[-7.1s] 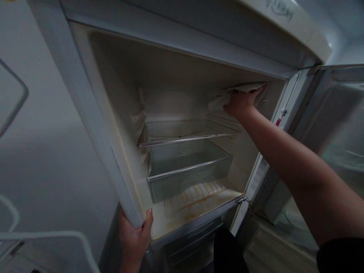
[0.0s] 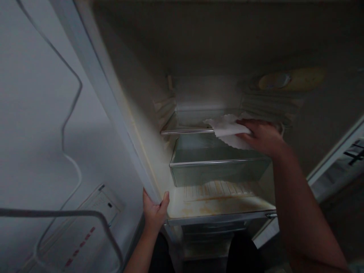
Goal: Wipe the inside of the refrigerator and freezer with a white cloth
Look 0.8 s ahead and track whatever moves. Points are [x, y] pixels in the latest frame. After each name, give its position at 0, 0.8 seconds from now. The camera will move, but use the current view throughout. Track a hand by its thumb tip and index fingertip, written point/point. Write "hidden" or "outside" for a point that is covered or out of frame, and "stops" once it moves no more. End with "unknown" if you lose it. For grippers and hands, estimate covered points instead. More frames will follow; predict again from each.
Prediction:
white cloth: [231, 130] [211, 201]
left hand: [167, 191]/[151, 181] [204, 233]/[205, 213]
right hand: [238, 133]/[236, 122] [228, 213]/[218, 189]

